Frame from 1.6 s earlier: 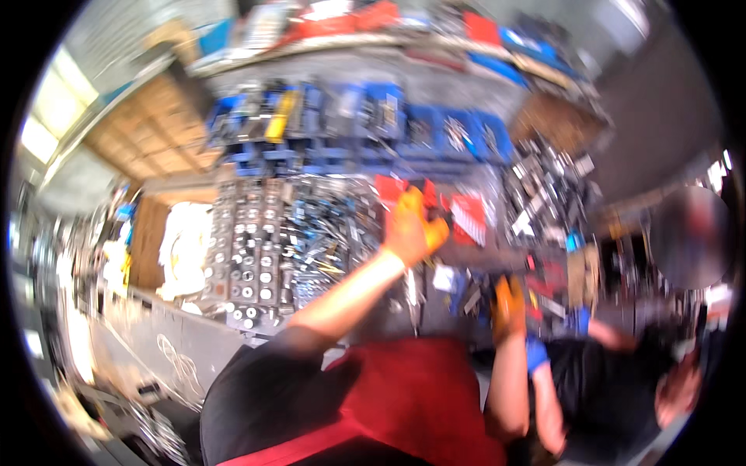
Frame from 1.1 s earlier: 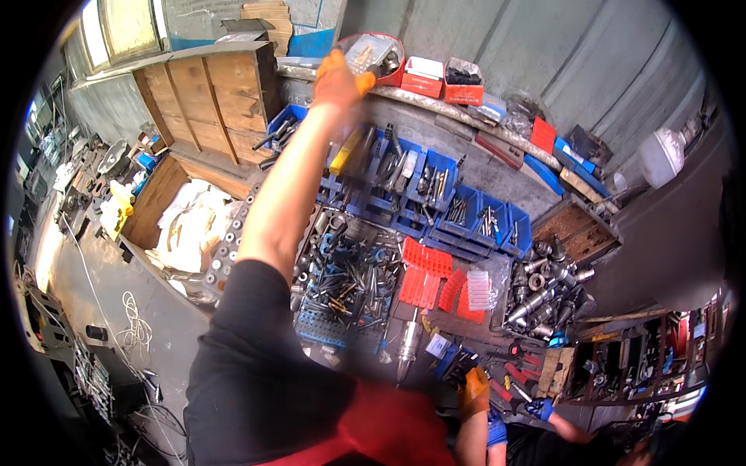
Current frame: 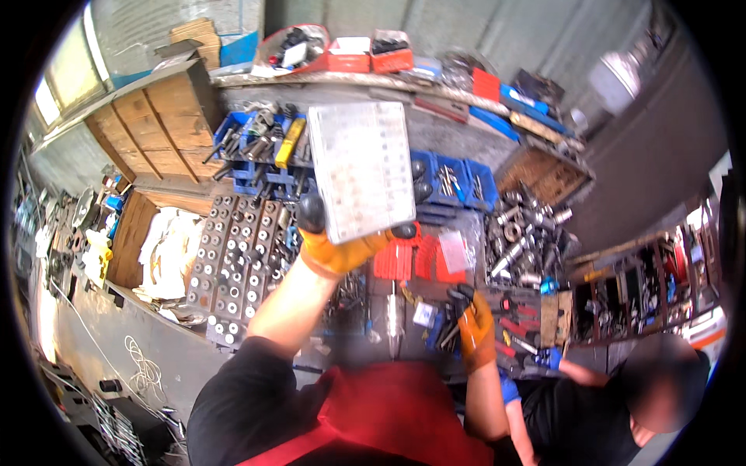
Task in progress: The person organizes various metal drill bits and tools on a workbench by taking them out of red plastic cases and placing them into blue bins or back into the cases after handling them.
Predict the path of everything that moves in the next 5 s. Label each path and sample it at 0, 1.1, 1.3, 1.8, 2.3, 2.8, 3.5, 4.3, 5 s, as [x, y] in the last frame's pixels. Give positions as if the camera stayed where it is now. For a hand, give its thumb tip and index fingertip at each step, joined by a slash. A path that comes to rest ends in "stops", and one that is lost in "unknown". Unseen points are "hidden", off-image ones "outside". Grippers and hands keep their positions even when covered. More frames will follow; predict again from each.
clear plastic drill bit case: [361, 170] [524, 407] [522, 408] [520, 406] [513, 384] [504, 384] [494, 371] [503, 373] [467, 343]
left hand: [289, 204]/[387, 144] [499, 450]/[553, 407] [494, 434]/[542, 406] [494, 448]/[543, 393] [521, 423]/[513, 343] [520, 426]/[514, 338] [484, 389]/[512, 342] [517, 390]/[532, 350] [447, 334]/[478, 326]
right hand: [460, 303]/[461, 288] [529, 419]/[550, 394] [530, 423]/[538, 395] [509, 424]/[542, 392] [527, 408]/[534, 373] [514, 416]/[533, 380] [454, 409]/[459, 378] [450, 387]/[461, 365] [505, 347]/[502, 340]

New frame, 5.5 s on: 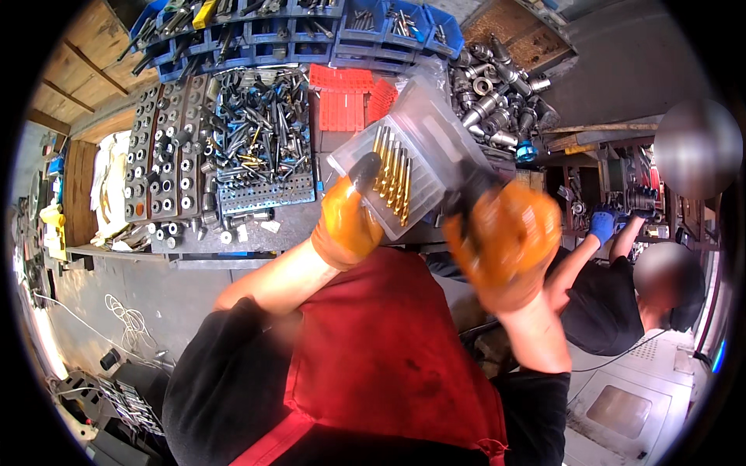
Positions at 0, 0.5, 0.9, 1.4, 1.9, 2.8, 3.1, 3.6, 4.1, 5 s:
clear plastic drill bit case: [402, 163] [402, 150] [388, 146] [301, 142] [364, 136] [392, 173] [395, 172] [390, 172] [403, 180] [398, 179]
gold spiral drill bit: [407, 192] [406, 167] [393, 156] [375, 194] hidden hidden hidden hidden hidden hidden
left hand: [367, 159]/[403, 143] [367, 164]/[392, 152] [355, 151]/[376, 135] [276, 141]/[294, 126] [323, 140]/[344, 124] [369, 171]/[372, 151] [370, 151]/[376, 138] [362, 164]/[375, 144] [379, 181]/[393, 141] [374, 153]/[392, 140]
right hand: [456, 212]/[480, 169] [413, 208]/[425, 176] [406, 173]/[408, 182] [379, 206]/[376, 211] [387, 147]/[388, 124] [423, 176]/[425, 151] [415, 181]/[408, 151] [398, 191]/[403, 162] [436, 185]/[420, 170] [420, 192]/[407, 179]

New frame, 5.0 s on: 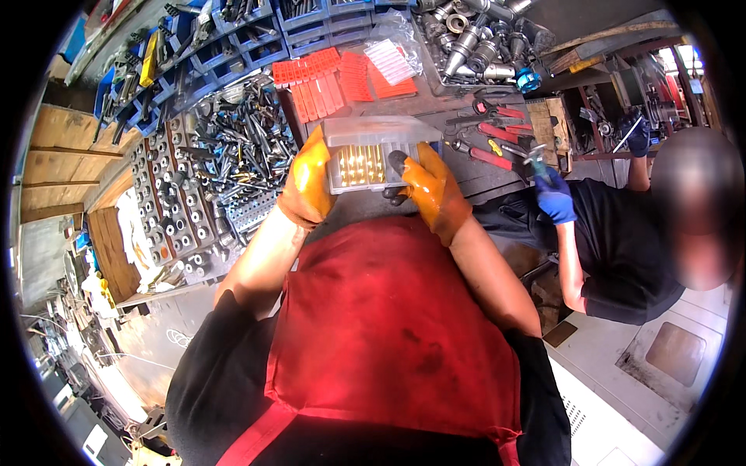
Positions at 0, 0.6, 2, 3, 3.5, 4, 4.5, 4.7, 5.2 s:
clear plastic drill bit case: [375, 154] [368, 105] [376, 104] stops
gold spiral drill bit: hidden [351, 175] [514, 214] [544, 234] [543, 243] [541, 258] [571, 241] [576, 232] [590, 240]
left hand: [338, 137]/[357, 115] [347, 95]/[348, 84] [501, 214]/[489, 194] [540, 270]/[518, 217] [535, 281]/[507, 223] [531, 309]/[505, 244] [535, 272]/[533, 243] [551, 262]/[546, 234] [591, 266]/[580, 241]
right hand: [404, 160]/[390, 149] [390, 183]/[396, 181] [532, 245]/[559, 206] [585, 256]/[587, 211] [593, 265]/[596, 215] [588, 269]/[599, 224] [614, 265]/[600, 203] [623, 257]/[606, 203] [623, 253]/[615, 218]

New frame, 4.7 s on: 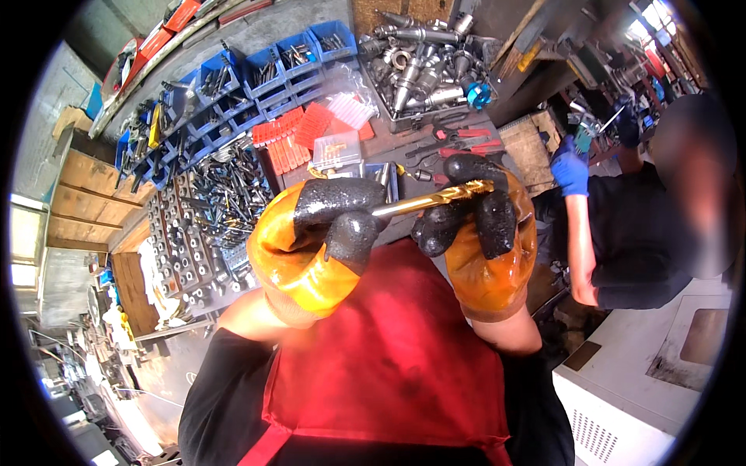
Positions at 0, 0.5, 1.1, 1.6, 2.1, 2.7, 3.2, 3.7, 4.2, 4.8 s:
gold spiral drill bit: [428, 200] [508, 216] [556, 227] [579, 230] [590, 229] [591, 239] [585, 235] [588, 254] [590, 277] [565, 282]
left hand: [361, 227]/[361, 204] [462, 235]/[448, 212] [532, 251]/[516, 231] [572, 252]/[549, 233] [584, 248]/[563, 228] [580, 251]/[561, 239] [571, 247]/[559, 229] [567, 259]/[564, 240] [567, 279]/[559, 263] [535, 290]/[545, 271]
right hand: [495, 209]/[458, 157] [546, 219]/[523, 181] [581, 224]/[565, 196] [598, 226]/[584, 204] [607, 231]/[593, 208] [610, 237]/[597, 218] [604, 235]/[592, 208] [615, 257]/[593, 229] [611, 290]/[600, 257] [585, 285]/[581, 260]

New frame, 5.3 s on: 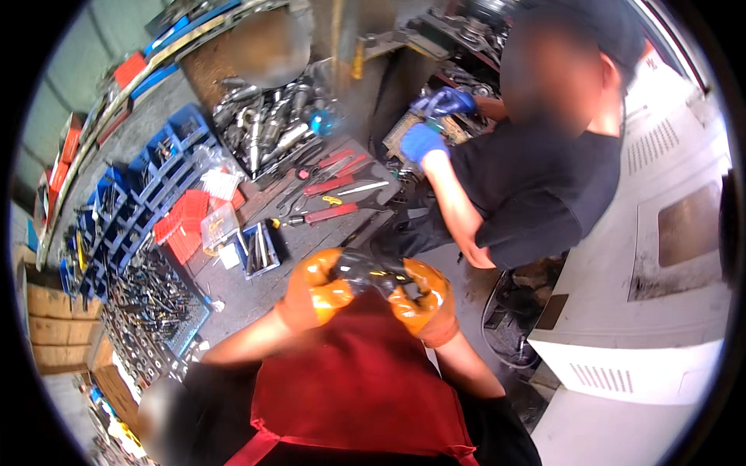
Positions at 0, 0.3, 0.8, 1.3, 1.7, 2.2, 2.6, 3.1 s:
gold spiral drill bit: [379, 275] [391, 286] [365, 283] hidden hidden hidden hidden hidden
left hand: [361, 284]/[366, 272] [362, 297]/[373, 280] [336, 296]/[348, 281] [307, 291]/[324, 277] [317, 271]/[330, 261] [333, 260]/[344, 255] [388, 279]/[398, 264] [410, 299]/[416, 280]
right hand: [395, 288]/[398, 272] [404, 286]/[407, 291] [371, 292]/[375, 278] [343, 268]/[345, 248] [341, 284]/[350, 249] [364, 271]/[366, 258] [427, 288]/[422, 277] [441, 289]/[438, 289]

